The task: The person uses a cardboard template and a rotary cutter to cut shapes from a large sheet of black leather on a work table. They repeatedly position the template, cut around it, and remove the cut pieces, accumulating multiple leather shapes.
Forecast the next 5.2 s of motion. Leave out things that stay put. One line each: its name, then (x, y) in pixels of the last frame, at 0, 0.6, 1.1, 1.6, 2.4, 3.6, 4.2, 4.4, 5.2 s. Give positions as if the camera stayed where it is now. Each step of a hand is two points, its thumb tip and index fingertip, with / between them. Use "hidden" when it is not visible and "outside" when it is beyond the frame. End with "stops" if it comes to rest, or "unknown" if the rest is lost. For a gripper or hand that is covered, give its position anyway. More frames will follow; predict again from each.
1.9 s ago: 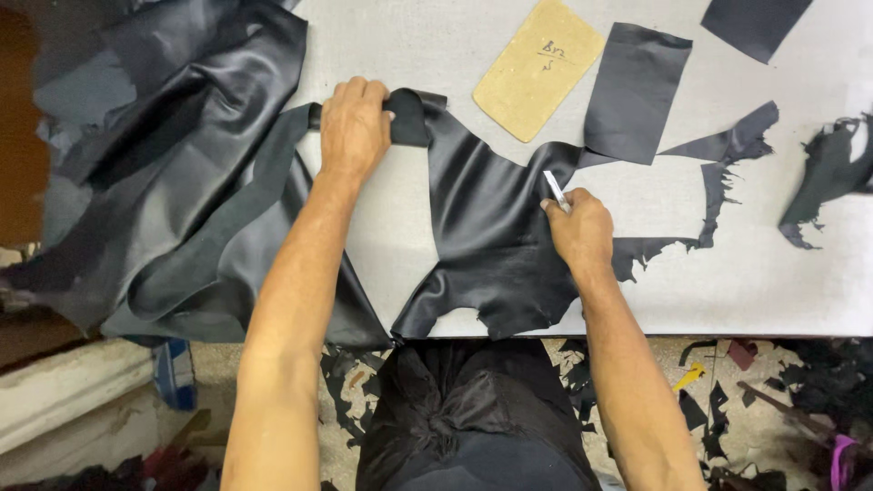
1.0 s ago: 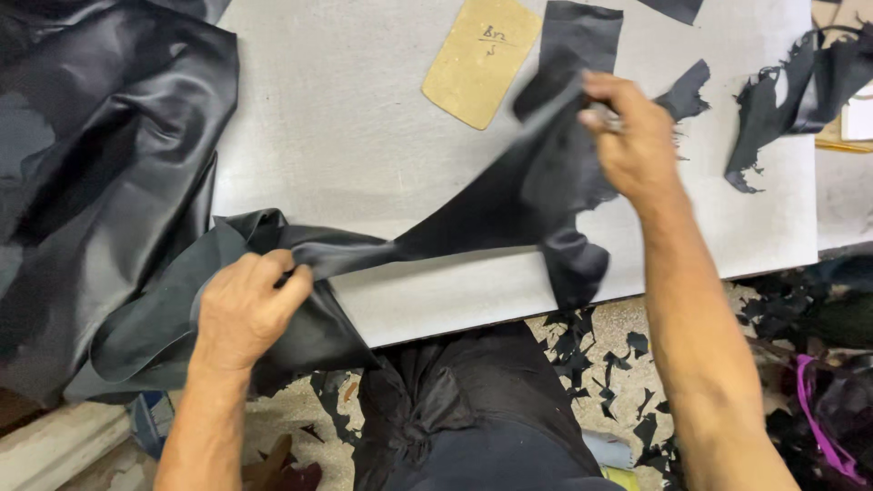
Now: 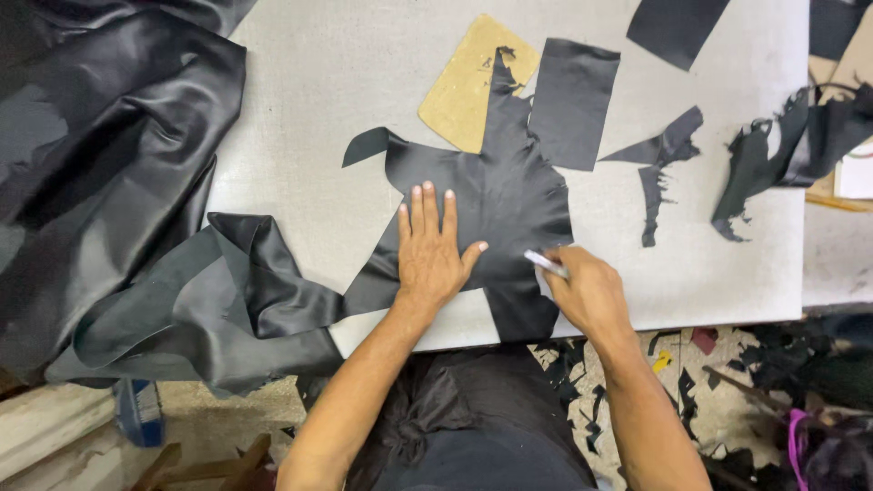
large black leather sheet: (498, 218) (452, 257) stops
labeled cardboard template: (467, 85) (467, 86) (428, 207) (413, 239) (400, 238) (414, 233) stops
metal cutting knife: (546, 263) (498, 12) (462, 116) (491, 240) (416, 213) (452, 176) (418, 273) (408, 280) (494, 222)
left hand: (489, 248)/(455, 194) (412, 283)/(360, 252) (406, 300)/(357, 271) (434, 305)/(387, 263) (514, 290)/(456, 244) (452, 256)/(439, 184) (429, 198)/(438, 187) (418, 209)/(443, 187) (428, 258)/(432, 187)
right hand: (542, 265)/(549, 258) (487, 49)/(504, 7) (466, 136)/(469, 128) (484, 230)/(474, 214) (446, 210)/(419, 202) (477, 194)/(463, 179) (429, 281)/(415, 264) (404, 279)/(390, 265) (485, 265)/(461, 263)

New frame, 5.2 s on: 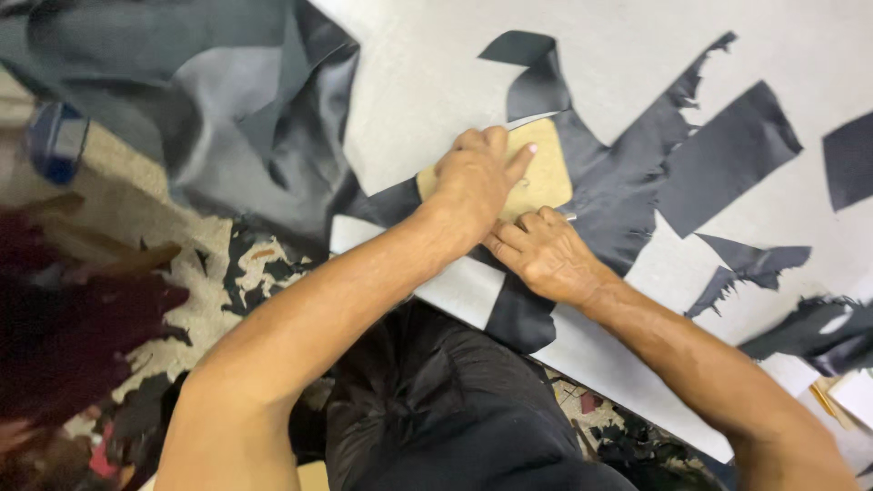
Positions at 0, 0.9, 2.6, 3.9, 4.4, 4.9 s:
large black leather sheet: (600, 198) (580, 219) (570, 236) (570, 236) (570, 236) (571, 214)
labeled cardboard template: (505, 177) (505, 177) (505, 177) (202, 468) outside hidden
metal cutting knife: (562, 218) (762, 129) (620, 226) hidden hidden (675, 177)
rectangular black leather piece: (728, 158) (698, 165) hidden hidden hidden hidden
left hand: (472, 205)/(528, 140) (497, 167)/(481, 142) outside (207, 475)/(203, 469) (197, 451)/(166, 463) (412, 286)/(406, 271)
right hand: (523, 252)/(501, 233) (743, 144)/(760, 141) (641, 217)/(648, 214) unknown

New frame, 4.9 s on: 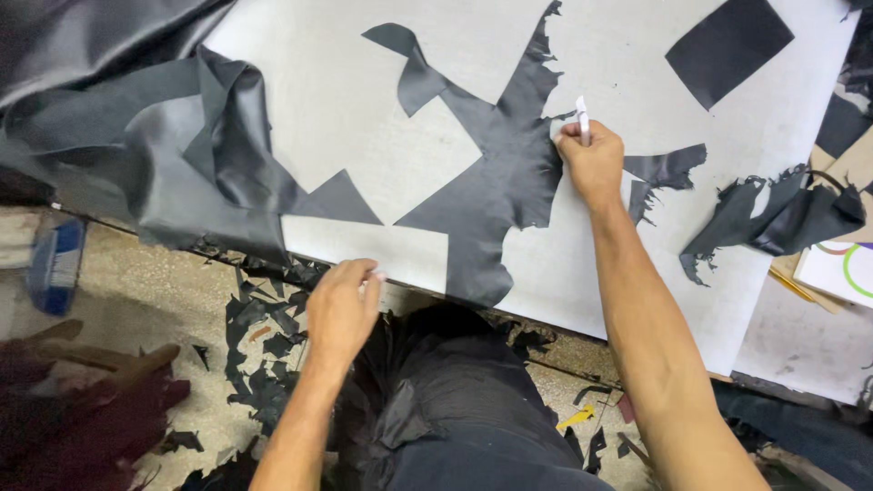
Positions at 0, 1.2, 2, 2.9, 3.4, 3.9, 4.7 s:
large black leather sheet: (505, 177) (686, 41) (512, 210) (518, 181) stops
metal cutting knife: (582, 120) (839, 136) (596, 276) (641, 192) (846, 236) (763, 231) (624, 223)
long cardboard template with hole: hidden hidden hidden outside outside outside (530, 231)
left hand: (379, 282)/(371, 270) outside (358, 190)/(347, 181) (556, 304)/(576, 254) (552, 308)/(570, 260) (511, 295)/(523, 233) (445, 237)/(458, 209)
right hand: (554, 125)/(560, 125) (778, 126)/(786, 149) (575, 276)/(584, 277) (642, 212)/(657, 198) (792, 248)/(839, 244) (852, 268)/(869, 265) (594, 227)/(595, 228)

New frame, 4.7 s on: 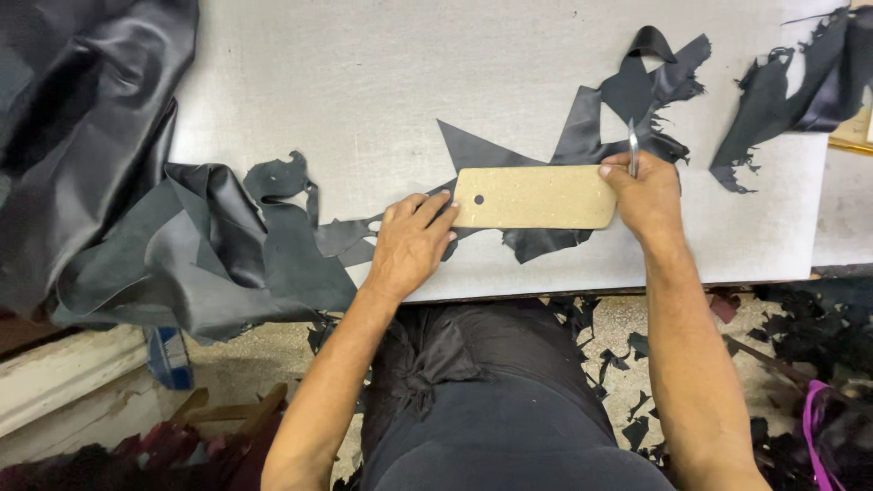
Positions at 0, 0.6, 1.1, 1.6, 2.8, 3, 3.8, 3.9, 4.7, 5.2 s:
large black leather sheet: (484, 157) (484, 157) (466, 158) (461, 164) (431, 228) stops
metal cutting knife: (633, 150) (559, 265) (510, 203) (507, 205) (607, 205) (606, 235) (594, 270) (623, 271) (581, 259) (590, 268)
long cardboard template with hole: (535, 198) (527, 197) (553, 203) (553, 205) (511, 205) (511, 205) (511, 205) (511, 205) (529, 207) (531, 201)
left hand: (451, 239)/(453, 209) (448, 220)/(457, 199) (473, 198)/(449, 194) (452, 188)/(432, 194) (559, 261)/(577, 212) (558, 259)/(578, 213) (559, 259)/(578, 215) (564, 262)/(581, 217) (525, 286)/(514, 228) (516, 267)/(498, 205)
right hand: (602, 167)/(604, 166) (576, 270)/(575, 242) (532, 203)/(524, 180) (523, 195)/(520, 180) (600, 215)/(615, 215) (583, 231)/(596, 240) (571, 266)/(571, 272) (602, 264)/(601, 260) (588, 267)/(585, 238) (590, 274)/(592, 246)

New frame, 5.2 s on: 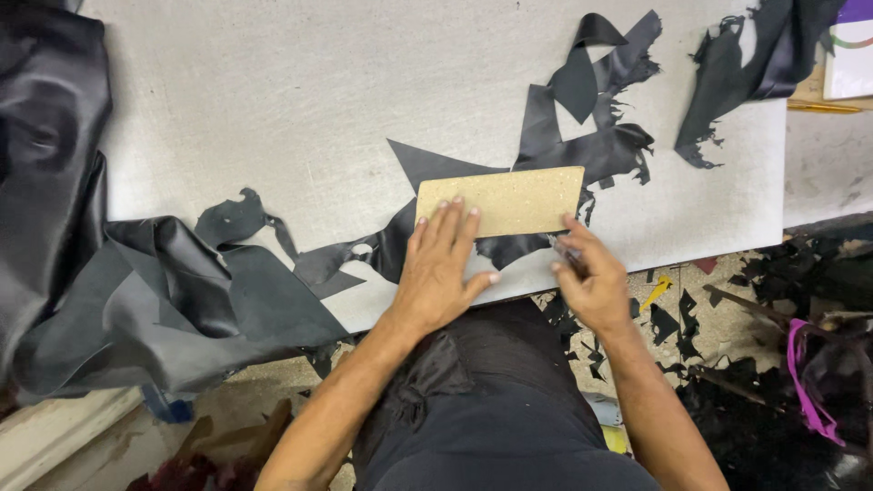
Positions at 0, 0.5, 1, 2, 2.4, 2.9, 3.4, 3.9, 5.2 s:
metal cutting knife: (567, 256) (543, 175) (439, 180) (580, 203) (577, 275) (436, 232) (436, 233) (461, 266) (577, 247)
long cardboard template with hole: (499, 203) (499, 202) (499, 202) (499, 202) (499, 202) (499, 202) (499, 202) (499, 202) (501, 182)
left hand: (494, 269)/(467, 208) (522, 274)/(504, 215) (519, 279)/(503, 230) (495, 225)/(558, 171) (505, 207)/(527, 194) (507, 189)/(505, 188) (494, 184)/(516, 188) (476, 206)/(532, 190) (446, 228)/(478, 172)
right hand: (569, 263)/(567, 235) (570, 192)/(553, 164) (463, 197)/(441, 172) (577, 221)/(585, 194) (571, 295)/(582, 273) (433, 224)/(438, 215) (429, 226)/(434, 217) (472, 279)/(466, 262) (589, 257)/(588, 240)

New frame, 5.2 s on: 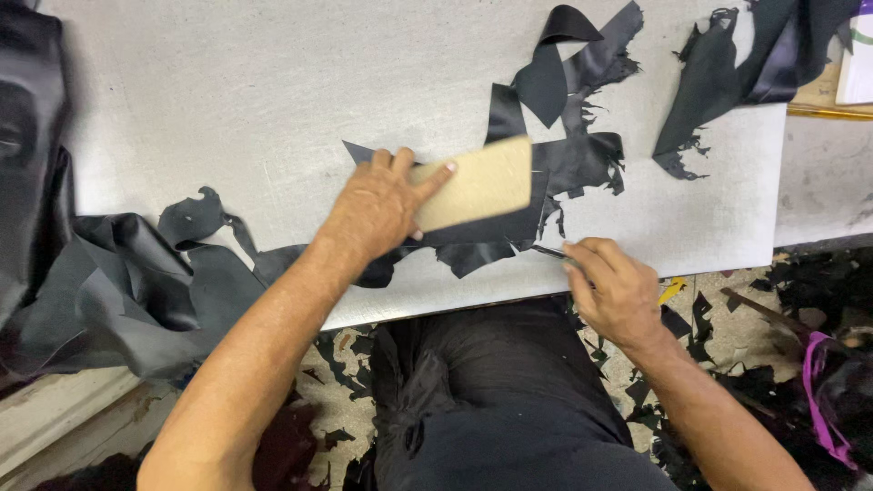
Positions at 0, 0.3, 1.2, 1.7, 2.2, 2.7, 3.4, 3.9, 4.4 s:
metal cutting knife: (552, 254) (526, 240) (586, 208) (538, 179) (593, 213) outside outside outside outside
long cardboard template with hole: (461, 187) (345, 70) stops
long black leather piece: (491, 228) (491, 228) (504, 221) (538, 183) (482, 61) outside outside outside outside
left hand: (415, 228)/(450, 171) (408, 186)/(402, 171) (507, 211)/(497, 181) (493, 176)/(484, 170) (402, 128)/(398, 121) (391, 101)/(379, 89) (395, 97)/(365, 70) (399, 57)/(396, 49) (453, 37)/(456, 23)
right hand: (564, 264)/(564, 247) (556, 246)/(535, 232) (598, 221)/(593, 199) (515, 208)/(533, 147) (553, 220)/(567, 175) outside outside outside outside

